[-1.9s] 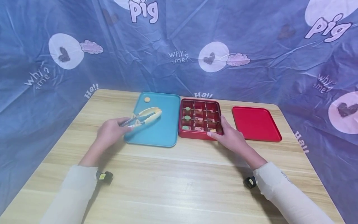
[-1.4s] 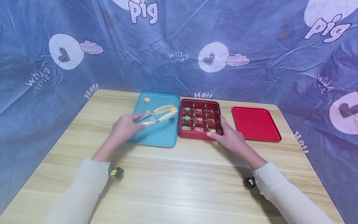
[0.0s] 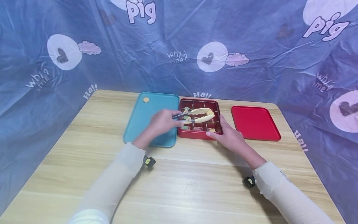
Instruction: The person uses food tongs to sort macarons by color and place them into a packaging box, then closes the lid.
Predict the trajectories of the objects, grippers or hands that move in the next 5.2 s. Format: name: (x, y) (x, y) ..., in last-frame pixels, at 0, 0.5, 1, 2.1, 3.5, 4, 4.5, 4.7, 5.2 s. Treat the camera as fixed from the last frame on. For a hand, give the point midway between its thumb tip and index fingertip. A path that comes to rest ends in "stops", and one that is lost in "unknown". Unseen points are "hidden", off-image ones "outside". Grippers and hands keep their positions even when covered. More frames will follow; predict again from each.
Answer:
cream-tipped food tongs: (191, 116) (194, 117) (194, 116) (163, 111) (133, 108) stops
left hand: (187, 118) (190, 118) (190, 116) (161, 114) (130, 110) stops

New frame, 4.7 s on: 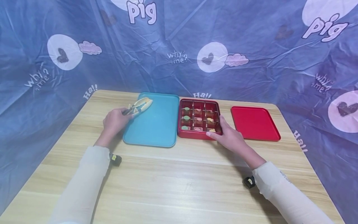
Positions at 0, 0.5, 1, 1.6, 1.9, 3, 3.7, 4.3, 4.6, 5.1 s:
cream-tipped food tongs: (134, 109) (136, 108) (146, 108) (164, 107) (168, 108) (194, 106) (198, 108) (194, 105) (189, 105) (176, 104)
yellow macaron: (148, 100) (149, 100) (161, 99) (180, 99) (184, 101) (210, 102) (209, 113) stops
left hand: (133, 113) (132, 112) (143, 110) (161, 110) (165, 111) (192, 108) (196, 110) (192, 108) (188, 107) (173, 105)

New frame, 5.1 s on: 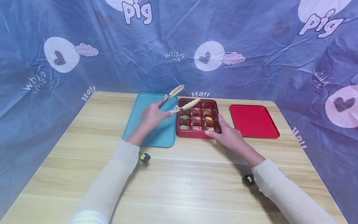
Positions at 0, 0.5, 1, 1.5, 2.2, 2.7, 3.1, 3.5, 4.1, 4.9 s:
cream-tipped food tongs: (174, 103) (148, 104) (128, 106) (112, 112) (112, 114) stops
left hand: (171, 105) (145, 106) (127, 110) (114, 116) (112, 118) (112, 118) (110, 119) (112, 115) (160, 109) (232, 123)

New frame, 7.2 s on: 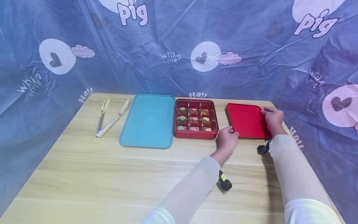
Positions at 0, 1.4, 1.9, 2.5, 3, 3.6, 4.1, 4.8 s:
red square box lid: (251, 121) (248, 120) (236, 117) (219, 115) (204, 115) (199, 113) stops
left hand: (240, 129) (238, 129) (224, 126) (202, 128) (185, 129) (180, 126) stops

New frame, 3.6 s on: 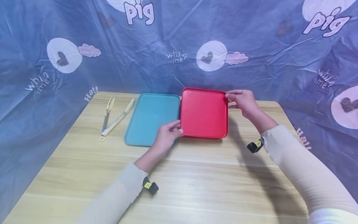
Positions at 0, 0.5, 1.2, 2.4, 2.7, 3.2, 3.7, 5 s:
red square box lid: (204, 113) (205, 113) (204, 111) (209, 97) (209, 97) (207, 107) (202, 110) (202, 113)
left hand: (185, 126) (185, 126) (184, 123) (184, 104) (184, 100) (185, 96) (185, 93) (186, 98)
right hand: (230, 93) (229, 93) (230, 90) (244, 78) (244, 85) (238, 106) (229, 116) (227, 121)

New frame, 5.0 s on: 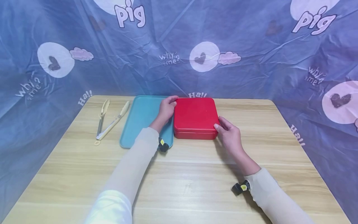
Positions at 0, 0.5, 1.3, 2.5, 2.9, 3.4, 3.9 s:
left hand: (180, 99) (180, 99) (181, 100) (193, 107) (193, 106) (193, 107) (198, 111)
right hand: (221, 120) (221, 121) (221, 121) (209, 104) (209, 105) (208, 107) (206, 111)

